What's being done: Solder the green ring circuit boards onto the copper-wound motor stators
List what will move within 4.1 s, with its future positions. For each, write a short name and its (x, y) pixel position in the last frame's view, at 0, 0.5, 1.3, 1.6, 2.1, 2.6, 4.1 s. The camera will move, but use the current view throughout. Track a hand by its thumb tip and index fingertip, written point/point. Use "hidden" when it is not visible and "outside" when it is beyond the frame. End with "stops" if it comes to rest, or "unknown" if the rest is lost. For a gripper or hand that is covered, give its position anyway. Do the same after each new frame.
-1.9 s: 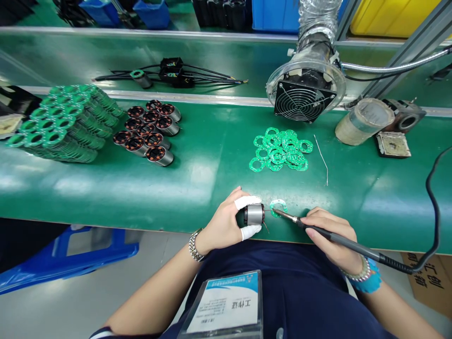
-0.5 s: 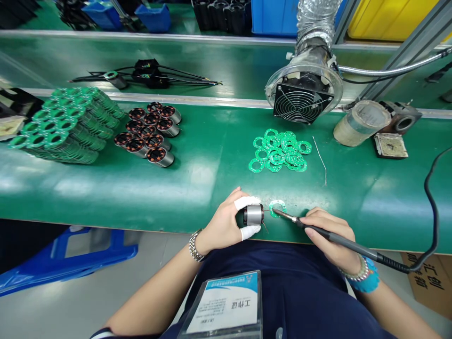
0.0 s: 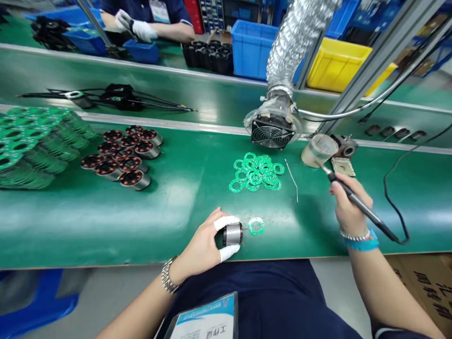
black soldering iron: (353, 198) (350, 184) (285, 225) (277, 223) (251, 233) (253, 222) (257, 241)
green ring circuit board: (256, 226) (256, 226) (260, 224) (256, 220) (240, 231) stops
left hand: (237, 243)/(241, 224) (237, 245)/(241, 225) (243, 247)/(239, 224) (243, 247)/(237, 224) (243, 245)/(239, 221) (231, 245)/(231, 224) (227, 234)/(226, 218)
right hand: (333, 186)/(333, 176) (330, 174)/(331, 164) (260, 231)/(266, 210) (257, 233)/(262, 209) (235, 249)/(225, 229) (238, 250)/(234, 221) (241, 247)/(239, 227)

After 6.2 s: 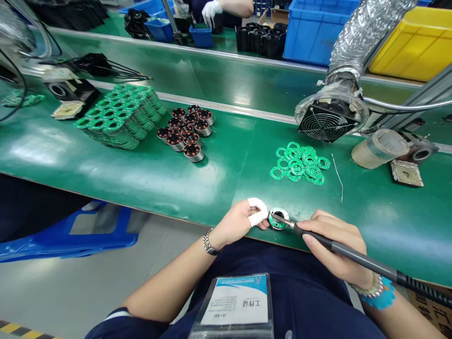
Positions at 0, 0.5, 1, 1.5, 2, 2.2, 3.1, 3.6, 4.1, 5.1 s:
black soldering iron: (333, 246) (318, 227) (318, 229) (314, 226) (312, 221) (313, 223) (317, 233) (308, 232) (296, 228) (338, 247)
copper-wound motor stator: (278, 220) (279, 221) (278, 221) (276, 221) (275, 222) (276, 222) (291, 225) (283, 222) (275, 221) (279, 221)
green ring circuit board: (279, 218) (279, 218) (279, 218) (277, 219) (276, 220) (277, 220) (292, 222) (283, 220) (275, 217) (279, 218)
left hand: (272, 215)/(268, 216) (271, 214)/(267, 215) (283, 232)/(280, 208) (279, 233)/(276, 209) (276, 233)/(277, 209) (277, 233)/(277, 209) (272, 228)/(276, 203) (278, 228)/(274, 226) (276, 227)/(271, 225) (272, 222)/(269, 223)
right hand: (307, 235)/(297, 228) (295, 225)/(291, 210) (299, 223)/(297, 210) (299, 220)/(299, 207) (299, 217)/(296, 205) (301, 217)/(297, 205) (299, 234)/(299, 216) (291, 229)/(288, 215) (281, 222)/(274, 215) (310, 239)/(300, 234)

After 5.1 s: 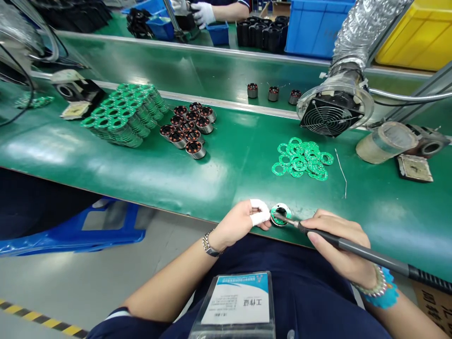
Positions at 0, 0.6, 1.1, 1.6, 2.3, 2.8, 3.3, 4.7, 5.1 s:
black soldering iron: (340, 242) (341, 238) (304, 216) (317, 231) (324, 233) (350, 262) (356, 264) (310, 225) (308, 224)
left hand: (273, 217)/(270, 218) (273, 217)/(270, 218) (271, 220)/(271, 217) (281, 224)/(277, 226) (283, 222)/(278, 223) (281, 222)/(278, 223) (279, 221)/(277, 222) (281, 224)/(275, 223) (279, 227)/(274, 223)
right hand: (311, 234)/(302, 228) (312, 229)/(302, 220) (286, 224)/(281, 205) (294, 224)/(294, 209) (300, 222)/(295, 216) (321, 247)/(309, 240) (327, 249)/(314, 242) (288, 227)/(290, 210) (287, 227)/(289, 210)

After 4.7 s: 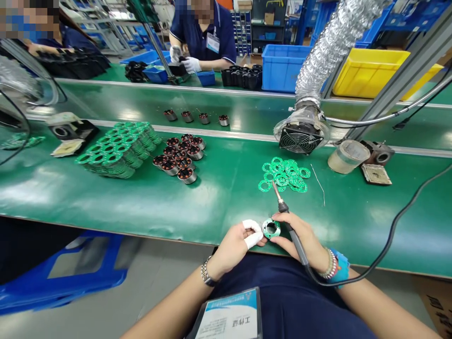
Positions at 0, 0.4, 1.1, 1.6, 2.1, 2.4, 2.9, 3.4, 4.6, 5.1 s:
left hand: (267, 236)/(263, 236) (266, 238)/(262, 236) (258, 239)/(261, 240) (256, 240)/(261, 235) (262, 235)/(259, 239) (265, 232)/(260, 236) (263, 232)/(260, 238) (260, 233)/(257, 239) (253, 236)/(257, 232) (263, 231)/(260, 236)

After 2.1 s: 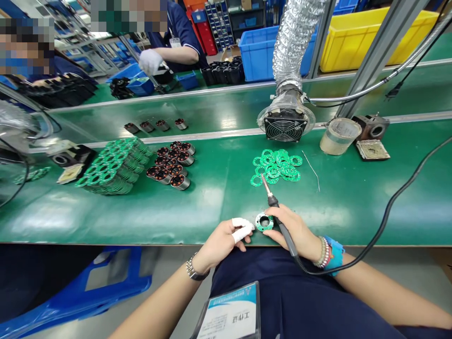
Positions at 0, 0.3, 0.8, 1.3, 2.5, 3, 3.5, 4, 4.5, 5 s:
copper-wound motor stator: (265, 224) (265, 224) (264, 221) (262, 225) (260, 224) (261, 222) (260, 221) (255, 227) stops
green ring circuit board: (265, 222) (265, 222) (264, 220) (261, 223) (260, 222) (261, 220) (260, 219) (255, 225) stops

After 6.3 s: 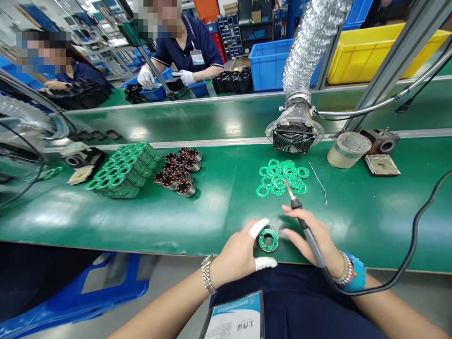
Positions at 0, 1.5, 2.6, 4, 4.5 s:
black soldering iron: (307, 231) (317, 193) (299, 237) (329, 251) (325, 250)
copper-wound motor stator: (268, 241) (205, 135) stops
green ring circuit board: (268, 239) (202, 131) stops
copper-wound motor stator: (186, 189) (186, 189) (246, 229) (256, 242) (256, 241)
green ring circuit board: hidden (305, 192) (285, 231) (280, 234) (280, 234)
left hand: (274, 261)/(269, 226) (183, 208)/(174, 192) (248, 243)/(243, 217) (259, 251)/(260, 232) (259, 250)/(260, 232)
right hand: (287, 232)/(287, 216) (308, 195)/(303, 179) (289, 239)/(281, 227) (307, 246)/(300, 241) (304, 247)/(296, 242)

